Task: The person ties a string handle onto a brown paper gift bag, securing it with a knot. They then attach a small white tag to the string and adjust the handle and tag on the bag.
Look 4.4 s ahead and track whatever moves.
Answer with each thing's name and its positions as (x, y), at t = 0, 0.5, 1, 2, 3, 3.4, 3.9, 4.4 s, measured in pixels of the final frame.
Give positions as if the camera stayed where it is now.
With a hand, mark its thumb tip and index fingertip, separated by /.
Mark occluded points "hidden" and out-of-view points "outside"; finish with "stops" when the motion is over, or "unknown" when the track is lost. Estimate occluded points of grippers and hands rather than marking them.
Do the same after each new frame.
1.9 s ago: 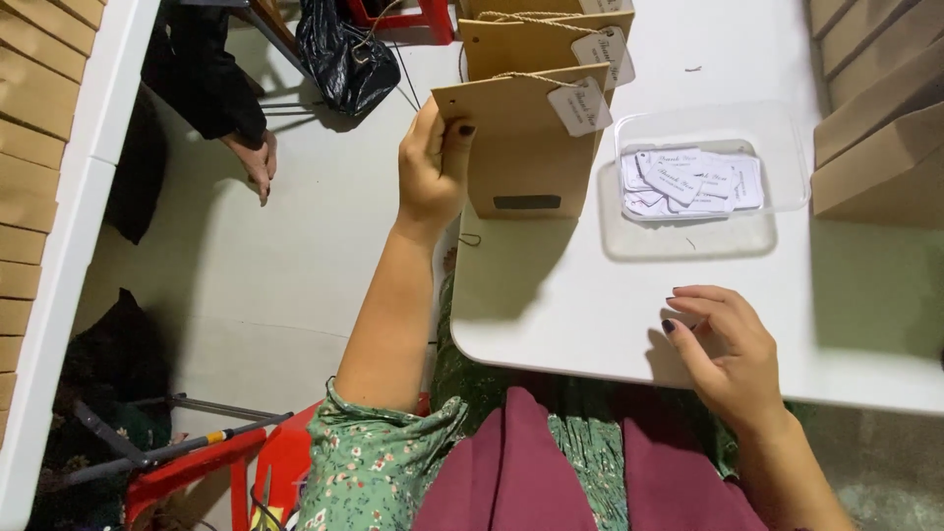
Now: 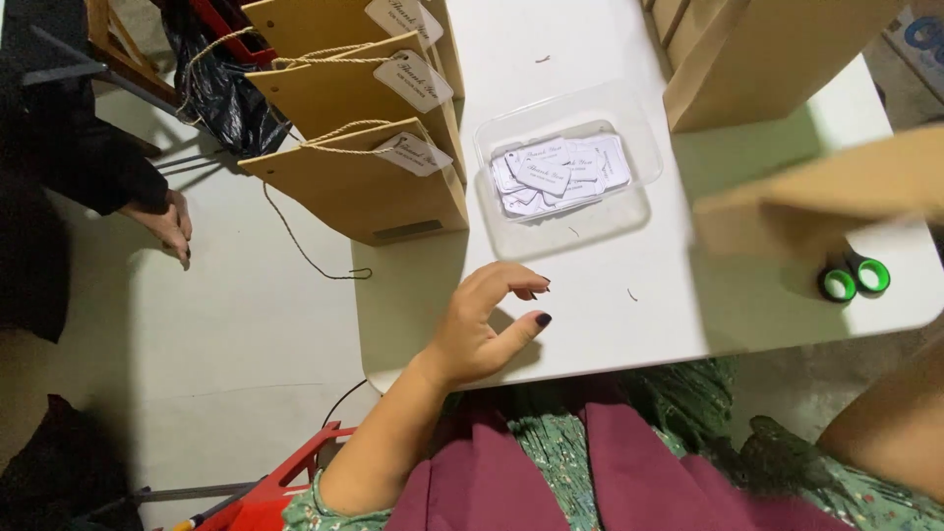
brown paper gift bag: hidden (634, 352) (577, 353) (584, 362) (590, 336) (582, 331) (583, 323) (581, 318)
twine string handle: hidden (750, 167) (568, 165) (570, 200) (556, 228) (554, 233) (546, 229) (547, 237)
left hand: (548, 313)/(546, 286) (590, 330)/(592, 277) (540, 323)/(523, 273) (466, 269)/(461, 272) (552, 234)/(545, 235) (540, 234)/(543, 224) (533, 232)/(531, 231) (534, 236)/(534, 235)

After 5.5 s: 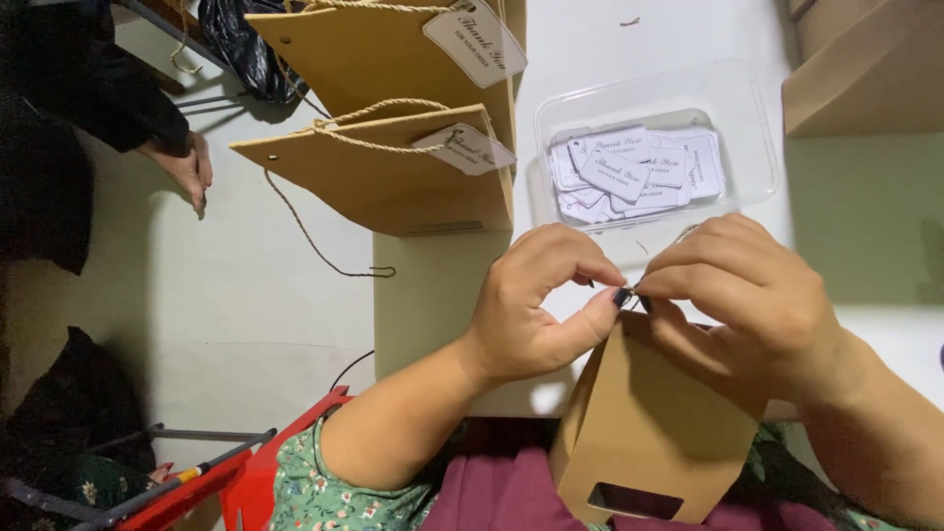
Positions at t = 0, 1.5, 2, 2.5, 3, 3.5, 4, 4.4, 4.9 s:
brown paper gift bag: (656, 416) (654, 430) (651, 427) (646, 432) (637, 439) (636, 429) (639, 428) (640, 430) (635, 435)
twine string handle: (631, 294) (627, 299) (646, 309) (693, 245) (680, 249) (657, 258) (665, 289) (662, 331) (641, 295)
left hand: (612, 287)/(615, 284) (611, 293)/(608, 298) (624, 313)/(617, 309) (610, 310)/(604, 304) (597, 296)/(588, 289) (597, 288)/(591, 274) (596, 299)/(605, 288) (562, 322)/(587, 308) (526, 336)/(538, 292)
right hand: (642, 292)/(650, 289) (642, 305)/(643, 295) (668, 322)/(672, 304) (663, 327)/(654, 334) (642, 328)/(643, 320) (663, 350)/(645, 366) (666, 370)/(670, 381) (761, 380)/(754, 381) (722, 348)/(721, 343)

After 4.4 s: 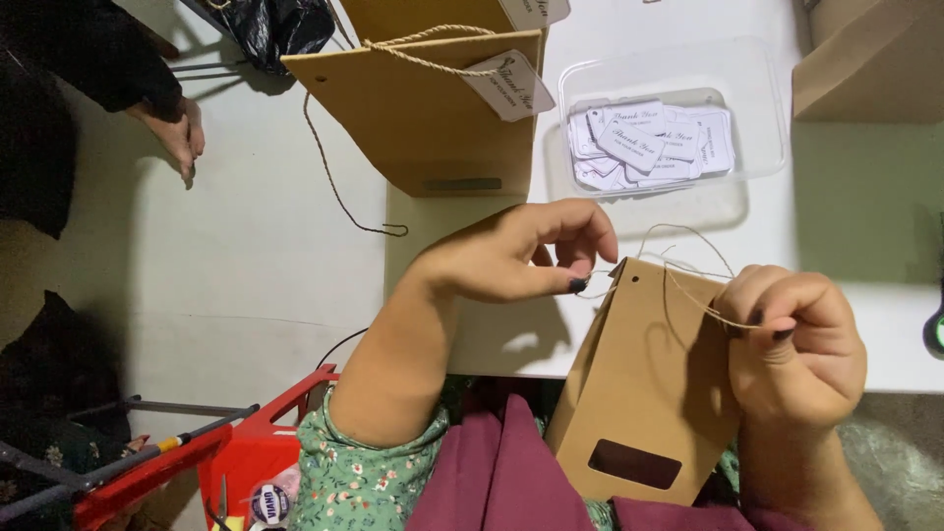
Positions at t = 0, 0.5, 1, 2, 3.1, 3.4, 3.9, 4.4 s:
twine string handle: (679, 283) (661, 247) (666, 233) (737, 201) (736, 188) (733, 192) (693, 204) (708, 195)
white thank-you tag: hidden hidden hidden hidden hidden hidden (663, 233) (723, 260)
left hand: (581, 274)/(607, 261) (541, 291)/(553, 252) (658, 264)/(658, 264) (659, 272)/(657, 254) (613, 133)/(630, 137) (632, 138)/(657, 139) (685, 248)/(693, 163) (684, 267)/(660, 279)
right hand: (774, 323)/(763, 330) (738, 294)/(734, 294) (676, 291)/(675, 276) (902, 154)/(896, 156) (873, 127)/(866, 118) (818, 133)/(807, 131) (719, 229)/(702, 234) (761, 187)/(746, 188)

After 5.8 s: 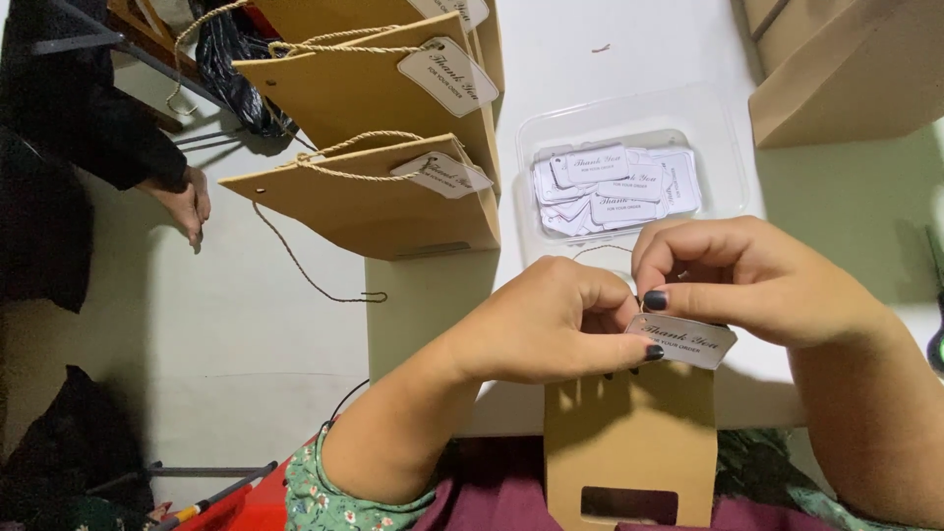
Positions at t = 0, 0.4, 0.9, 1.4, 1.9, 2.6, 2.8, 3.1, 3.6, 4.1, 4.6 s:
twine string handle: (639, 298) (641, 314) (638, 329) (641, 308) (650, 263) (643, 271) (632, 314) (610, 310) (551, 403) (548, 336) (618, 266)
white thank-you tag: (683, 339) (682, 339) (674, 334) (674, 332) (668, 305) (681, 300) (692, 305) (724, 308) (730, 336) (717, 337) (723, 343)
left hand: (636, 346)/(619, 356) (640, 344)/(599, 351) (631, 341)/(594, 348) (640, 311)/(616, 279) (610, 282)/(627, 284) (627, 290)/(612, 295) (611, 315)/(596, 310) (527, 339)/(509, 312) (282, 465)/(300, 423) (158, 457)/(193, 416) (457, 352)/(442, 312)
right hand: (654, 296)/(650, 308) (660, 301)/(646, 313) (671, 295)/(633, 322) (667, 292)/(651, 270) (683, 251)/(655, 218) (704, 283)/(698, 274) (699, 294)/(690, 282) (727, 288)/(713, 277) (756, 321)/(735, 306) (728, 314)/(707, 305) (724, 318)/(713, 278)

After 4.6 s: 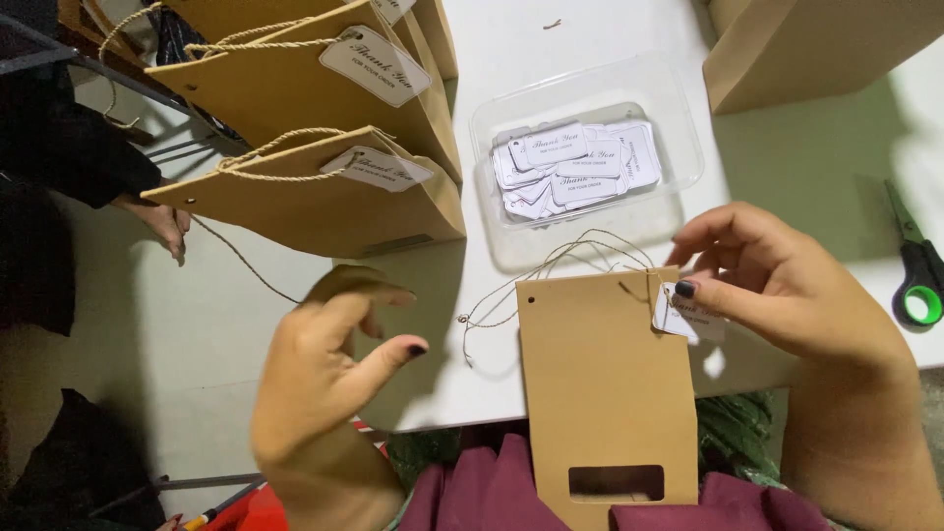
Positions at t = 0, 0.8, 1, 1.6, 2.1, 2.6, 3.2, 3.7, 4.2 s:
brown paper gift bag: (609, 395) (604, 409) (612, 418) (603, 443) (609, 451) (597, 444) (582, 483) (594, 459) (592, 458)
twine string handle: (583, 243) (580, 259) (560, 335) (532, 360) (594, 403) (597, 363) (541, 356) (534, 345) (528, 350)
white thank-you tag: (689, 313) (701, 339) (720, 354) (711, 384) (718, 385) (710, 407) hidden hidden hidden
left hand: (422, 344)/(405, 305) (460, 343)/(478, 361) (402, 345)/(425, 367) (317, 495)/(387, 425) (538, 395)/(522, 372) (547, 379)/(536, 333) (539, 376)/(557, 360) (385, 324)/(397, 334) (374, 340)/(389, 349)
right hand: (688, 288)/(676, 248) (694, 339)/(678, 299) (709, 348)/(709, 316) (678, 377)/(693, 342) (690, 381)/(705, 336) (673, 392)/(666, 380) (585, 412)/(566, 399) (644, 363)/(625, 351) (636, 357)/(620, 348)

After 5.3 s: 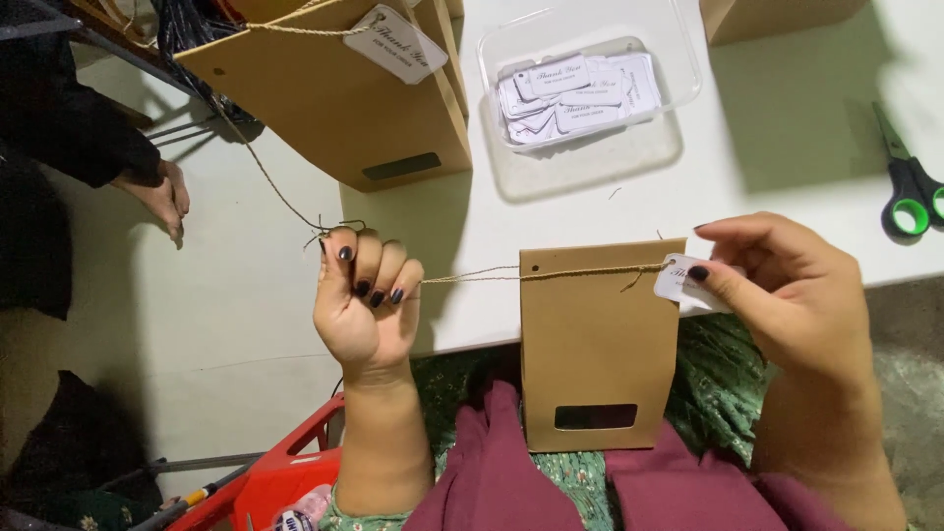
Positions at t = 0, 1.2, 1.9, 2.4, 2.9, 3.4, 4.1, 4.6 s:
brown paper gift bag: (597, 347) (590, 351) (574, 352) (581, 349) (577, 355) (564, 350) (490, 351) (522, 340)
twine string handle: (524, 276) (579, 277) (592, 265) (606, 264) (600, 264) (585, 263) (487, 257) (540, 241)
white thank-you tag: (693, 283) (667, 285) (656, 293) (665, 304) (651, 299) (640, 297) (543, 296) (589, 275)
left hand: (334, 244)/(348, 274) (486, 276)/(506, 270) (480, 292)/(497, 284) (514, 308)/(517, 299) (521, 323)/(514, 319) (504, 325)/(496, 323) (416, 311)/(427, 280) (460, 305)/(471, 284)
right hand: (699, 270)/(705, 235) (687, 279)/(673, 260) (675, 294)/(664, 270) (680, 341)/(667, 291) (651, 304)/(645, 261) (708, 278)/(660, 222) (723, 397)/(668, 390) (644, 136)/(637, 133)

